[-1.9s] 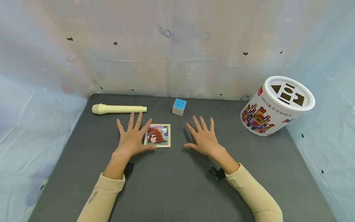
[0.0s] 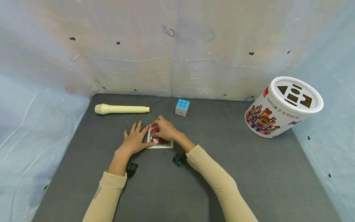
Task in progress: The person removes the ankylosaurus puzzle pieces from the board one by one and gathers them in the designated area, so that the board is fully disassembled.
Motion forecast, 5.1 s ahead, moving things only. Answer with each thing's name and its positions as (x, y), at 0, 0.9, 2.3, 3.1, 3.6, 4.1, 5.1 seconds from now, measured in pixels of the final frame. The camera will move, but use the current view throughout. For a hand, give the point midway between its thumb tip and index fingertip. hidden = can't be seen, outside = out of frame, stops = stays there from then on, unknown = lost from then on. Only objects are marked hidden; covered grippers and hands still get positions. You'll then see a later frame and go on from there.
pink and red corner puzzle piece: (154, 130) (154, 130) (153, 129) (154, 129) (154, 128) (161, 128) (179, 128)
right hand: (149, 131) (149, 131) (149, 127) (150, 127) (150, 126) (157, 124) (176, 125)

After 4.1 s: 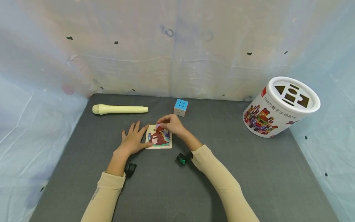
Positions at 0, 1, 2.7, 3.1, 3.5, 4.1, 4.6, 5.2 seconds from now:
pink and red corner puzzle piece: (159, 128) (178, 128) stops
right hand: (156, 124) (175, 125) (172, 128) (173, 129) (173, 130) (171, 128) (157, 130) (152, 132)

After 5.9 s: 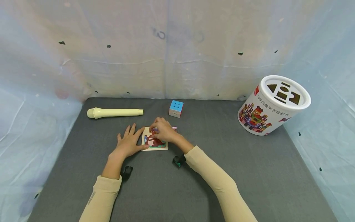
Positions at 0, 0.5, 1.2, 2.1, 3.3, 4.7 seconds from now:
right hand: (147, 135) (147, 134) (148, 132) (150, 131) (150, 130) (151, 128)

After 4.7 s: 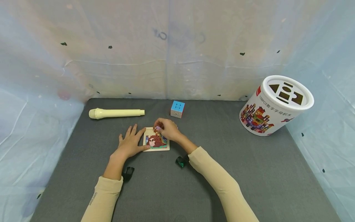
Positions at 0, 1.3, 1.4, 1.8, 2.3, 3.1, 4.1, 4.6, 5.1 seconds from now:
purple and red edge puzzle piece: (158, 129) (166, 122) (169, 122) (182, 126) (186, 128) stops
right hand: (153, 128) (162, 121) (165, 121) (178, 124) (182, 127) (180, 130) stops

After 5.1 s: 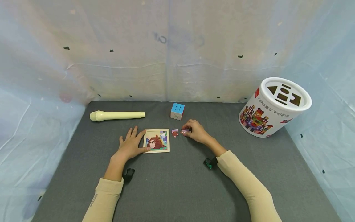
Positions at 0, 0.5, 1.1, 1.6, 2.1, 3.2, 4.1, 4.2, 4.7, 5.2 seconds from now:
purple and white corner puzzle piece: (164, 134) (164, 134) (164, 134) (164, 135) (164, 135) (163, 135) (163, 133) (163, 133) (164, 133) (173, 131)
right hand: (180, 132) (179, 130) (162, 135) (158, 138) (158, 138) (158, 138) (157, 134) (157, 134) (159, 133) (168, 131)

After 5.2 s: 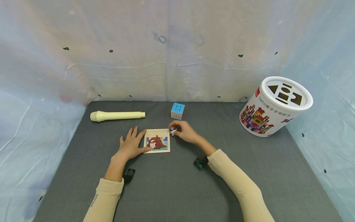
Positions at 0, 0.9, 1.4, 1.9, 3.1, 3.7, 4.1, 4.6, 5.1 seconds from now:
purple and white corner puzzle piece: (173, 131) (194, 131) stops
right hand: (168, 131) (190, 130) stops

